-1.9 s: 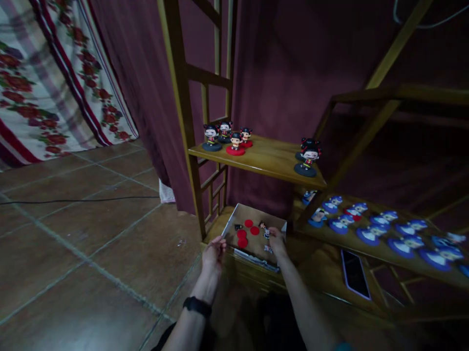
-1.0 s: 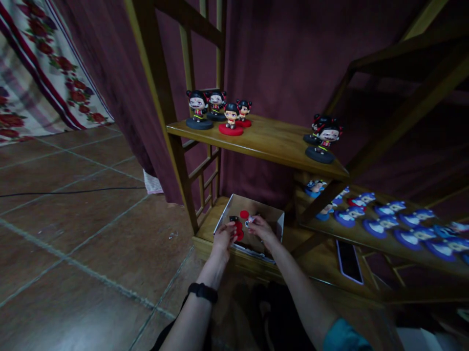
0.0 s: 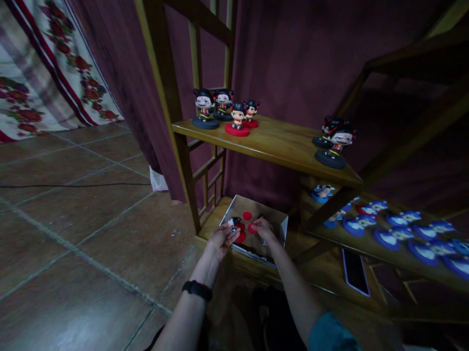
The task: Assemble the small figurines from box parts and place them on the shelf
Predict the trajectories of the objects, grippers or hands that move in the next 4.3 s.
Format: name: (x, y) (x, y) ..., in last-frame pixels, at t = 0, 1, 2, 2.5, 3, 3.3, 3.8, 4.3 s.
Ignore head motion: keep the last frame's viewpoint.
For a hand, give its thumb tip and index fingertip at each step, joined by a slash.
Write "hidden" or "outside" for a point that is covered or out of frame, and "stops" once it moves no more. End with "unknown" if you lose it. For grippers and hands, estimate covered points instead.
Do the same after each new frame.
small white-haired figurine: (232, 224) (243, 225) (243, 221) (242, 221) (243, 220) (240, 221) (232, 221) (235, 220)
round red figurine base: (252, 229) (239, 230) (236, 223) stops
left hand: (233, 228)/(232, 224) (247, 234)/(243, 225) (241, 229)/(234, 219) (239, 228)/(231, 219) (238, 225)/(230, 219) (238, 227)/(232, 221) (235, 229)/(229, 222) (233, 224)/(232, 218)
right hand: (253, 225)/(254, 224) (243, 224)/(240, 226) (243, 223)/(242, 220) (242, 225)/(242, 218) (242, 224)/(241, 218) (240, 224)/(239, 219) (246, 222)/(243, 217) (243, 223)/(239, 218)

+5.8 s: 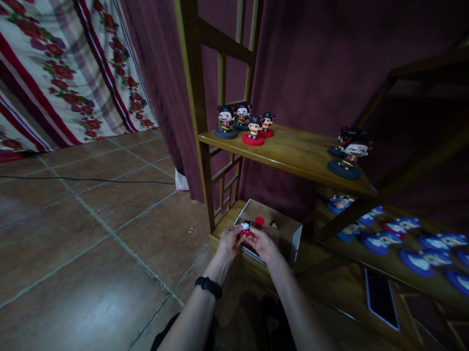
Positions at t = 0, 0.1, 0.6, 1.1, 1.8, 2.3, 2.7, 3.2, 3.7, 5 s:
small white-haired figurine: (246, 227) (247, 227) (245, 229) (252, 247) (257, 300) (250, 294) (248, 287) (253, 285) (251, 294) (251, 305)
round red figurine base: (247, 234) (247, 233) (245, 236) (251, 259) (257, 315) (251, 308) (248, 299) (253, 296) (251, 300) (250, 293)
left hand: (244, 226)/(244, 225) (244, 226)/(244, 224) (242, 231)/(243, 227) (248, 259)/(249, 248) (253, 312)/(254, 297) (248, 301)/(248, 292) (246, 294)/(245, 284) (248, 296)/(247, 281) (249, 301)/(246, 285) (249, 294)/(247, 290)
right hand: (252, 227)/(249, 226) (251, 228)/(250, 225) (248, 231)/(248, 228) (256, 260)/(256, 251) (263, 314)/(260, 298) (257, 309)/(254, 294) (254, 301)/(253, 286) (259, 299)/(257, 284) (261, 307)/(259, 290) (259, 298)/(256, 285)

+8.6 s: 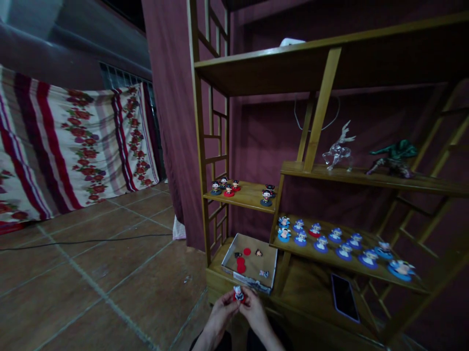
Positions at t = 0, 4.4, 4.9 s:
small white-haired figurine: (238, 292) (257, 188) (257, 188)
round red figurine base: (239, 299) (257, 194) (258, 194)
left hand: (240, 302)/(241, 291) (259, 196)/(255, 181) (259, 197)/(255, 181)
right hand: (237, 303)/(237, 288) (277, 310)/(269, 308) (277, 308)/(269, 308)

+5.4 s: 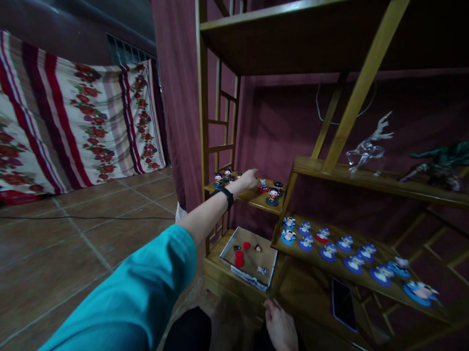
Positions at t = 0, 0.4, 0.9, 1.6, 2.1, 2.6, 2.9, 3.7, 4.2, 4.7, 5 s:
round red figurine base: (246, 246) (246, 246) (246, 246) (246, 246) (245, 244) (245, 246) (246, 254) (238, 253) (234, 253) (236, 251) (238, 252)
small white and blue figurine: (262, 270) (262, 270) (262, 270) hidden hidden hidden hidden hidden hidden (256, 258) (251, 253)
left hand: (263, 186)/(259, 170) (250, 204)/(251, 192) (226, 279)/(227, 270) (233, 247)/(233, 245) (227, 240)/(227, 236) (229, 242)/(230, 238) (239, 252)/(239, 248) unknown
right hand: (272, 311)/(264, 309) (272, 311)/(265, 309) (267, 315)/(259, 311) (257, 262)/(254, 260) (246, 247)/(244, 242) (247, 244)/(244, 246) (249, 253)/(246, 253) (249, 257)/(247, 256) (259, 269)/(254, 263) (252, 259)/(254, 255) (250, 248)/(252, 248)

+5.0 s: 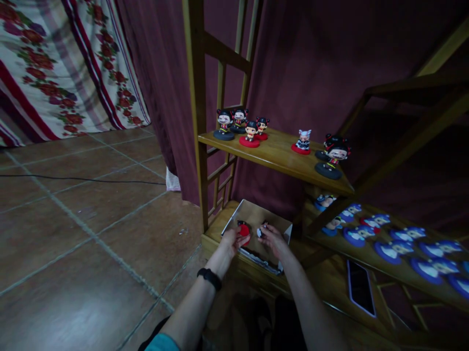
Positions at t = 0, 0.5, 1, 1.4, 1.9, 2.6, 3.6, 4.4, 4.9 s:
left hand: (241, 228)/(243, 228) (248, 229)/(250, 229) stops

